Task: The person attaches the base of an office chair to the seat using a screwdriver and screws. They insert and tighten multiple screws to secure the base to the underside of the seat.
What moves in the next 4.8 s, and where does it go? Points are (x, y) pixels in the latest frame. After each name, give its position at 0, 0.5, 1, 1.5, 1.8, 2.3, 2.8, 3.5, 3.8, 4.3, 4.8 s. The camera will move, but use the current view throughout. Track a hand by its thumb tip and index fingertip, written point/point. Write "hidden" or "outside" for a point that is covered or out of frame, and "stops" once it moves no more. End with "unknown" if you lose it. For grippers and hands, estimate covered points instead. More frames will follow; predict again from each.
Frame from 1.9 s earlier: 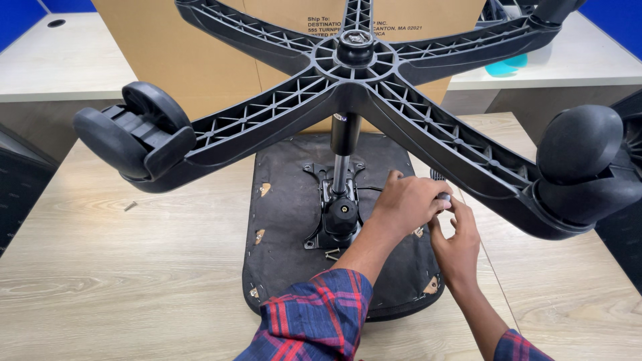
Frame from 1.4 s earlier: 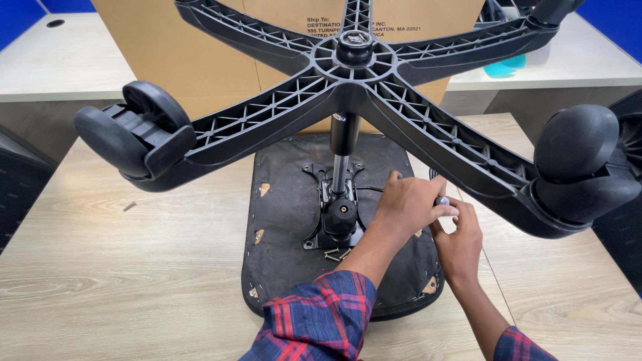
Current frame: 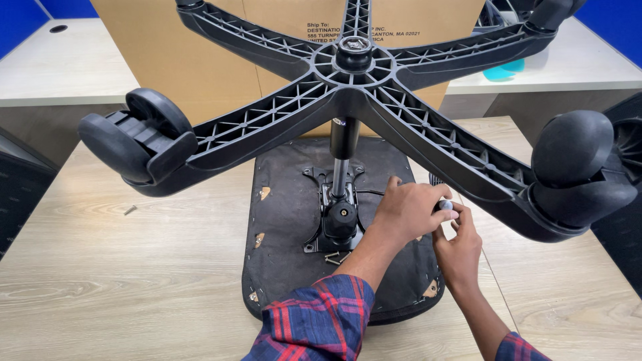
left hand: (456, 216)/(444, 202) (453, 211)/(442, 197) (453, 207)/(440, 199) (451, 208)/(445, 198) (455, 205)/(450, 193) (454, 210)/(452, 195) (453, 208)/(444, 195) (450, 204)/(453, 195) (448, 204)/(447, 194) (449, 207)/(449, 196) (449, 211)/(449, 197)
right hand: (432, 221)/(444, 206) (433, 218)/(444, 202) (432, 218)/(445, 201) (431, 218)/(441, 203) (434, 217)/(443, 196) (434, 219)/(445, 200) (434, 217)/(442, 203) (436, 216)/(451, 195) (433, 218)/(447, 200) stops

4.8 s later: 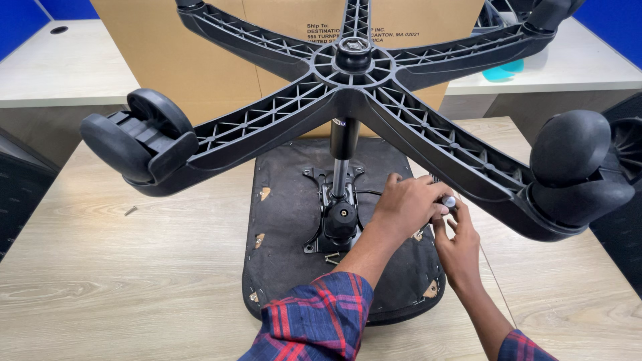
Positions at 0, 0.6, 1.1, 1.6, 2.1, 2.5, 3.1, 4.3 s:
left hand: (448, 210)/(447, 197) (449, 202)/(453, 193) (452, 205)/(457, 193) (458, 215)/(449, 198) (453, 215)/(451, 197) (456, 211)/(459, 198) (456, 210)/(460, 199) (445, 201)/(458, 194)
right hand: (433, 215)/(443, 197) (435, 214)/(445, 197) (438, 216)/(450, 203) (434, 218)/(452, 201) (436, 215)/(455, 196) (440, 216)/(451, 197) (441, 216)/(457, 195) (436, 212)/(451, 197)

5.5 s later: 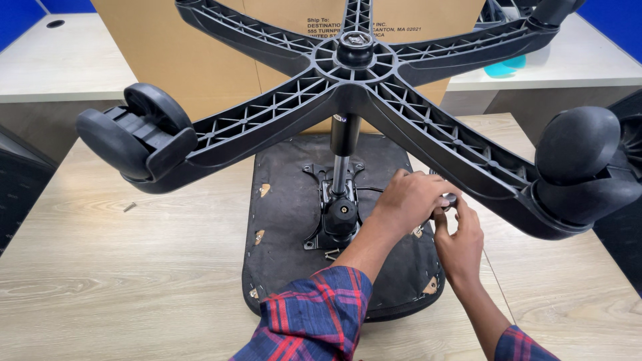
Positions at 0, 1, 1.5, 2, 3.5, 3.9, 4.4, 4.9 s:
dark-handled screwdriver: (446, 202) (446, 204) (442, 199) (442, 203) (412, 187) (391, 212) (384, 214) (384, 215)
left hand: (447, 202)/(457, 192) (453, 210)/(462, 198) (453, 208)/(448, 192) (454, 215)/(446, 198) (423, 183)/(408, 175) (390, 190)/(378, 190) (383, 192)/(372, 193) (383, 193)/(370, 195)
right hand: (436, 210)/(450, 194) (434, 212)/(450, 199) (431, 215)/(443, 200) (433, 217)/(444, 199) (414, 234)/(425, 223) (418, 231)/(422, 229) (422, 233)/(417, 227) (426, 234)/(419, 226)

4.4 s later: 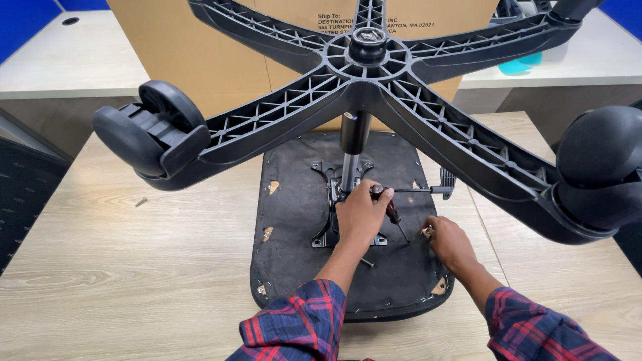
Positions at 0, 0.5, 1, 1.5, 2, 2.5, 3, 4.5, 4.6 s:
metal screw: (427, 231) (427, 232) (426, 230) (428, 230) (426, 230) (427, 229) (428, 230) (357, 270) (355, 271)
right hand: (430, 233)/(425, 226) (434, 234)/(428, 225) (427, 229)/(429, 230) (429, 233)/(424, 225) (432, 231)/(427, 226) (425, 228)/(430, 225) (433, 232)/(427, 226) (361, 276)/(361, 272) (360, 274)/(360, 270)

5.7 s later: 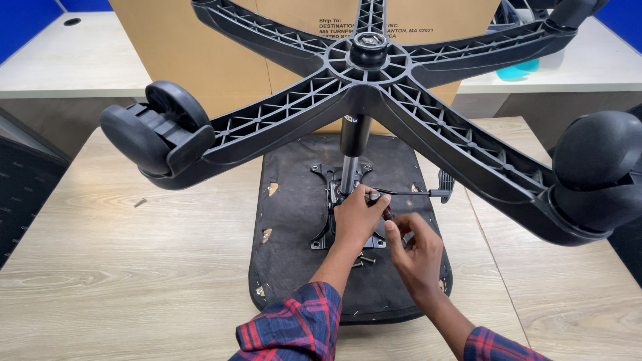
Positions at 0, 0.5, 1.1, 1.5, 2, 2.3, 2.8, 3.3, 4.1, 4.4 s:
dark-handled screwdriver: (387, 215) (388, 218) (388, 218) (388, 217) (386, 210) (398, 208) (437, 175) (439, 180) (434, 177) (433, 175)
left hand: (388, 197)/(373, 197) (386, 197)/(372, 197) (387, 196)/(372, 197) (386, 196)/(373, 198) (391, 196)/(376, 196) (402, 191)/(386, 189) (391, 221)/(386, 204) (380, 234)/(379, 219) stops
right hand: (387, 221)/(392, 228) (419, 152)/(422, 141) (424, 151)/(433, 135) (440, 142)/(457, 126) (391, 202)/(389, 181) (389, 220)/(402, 183) (435, 177)/(449, 161) (440, 177)/(444, 170) (438, 171)/(437, 156) (440, 166)/(445, 155)

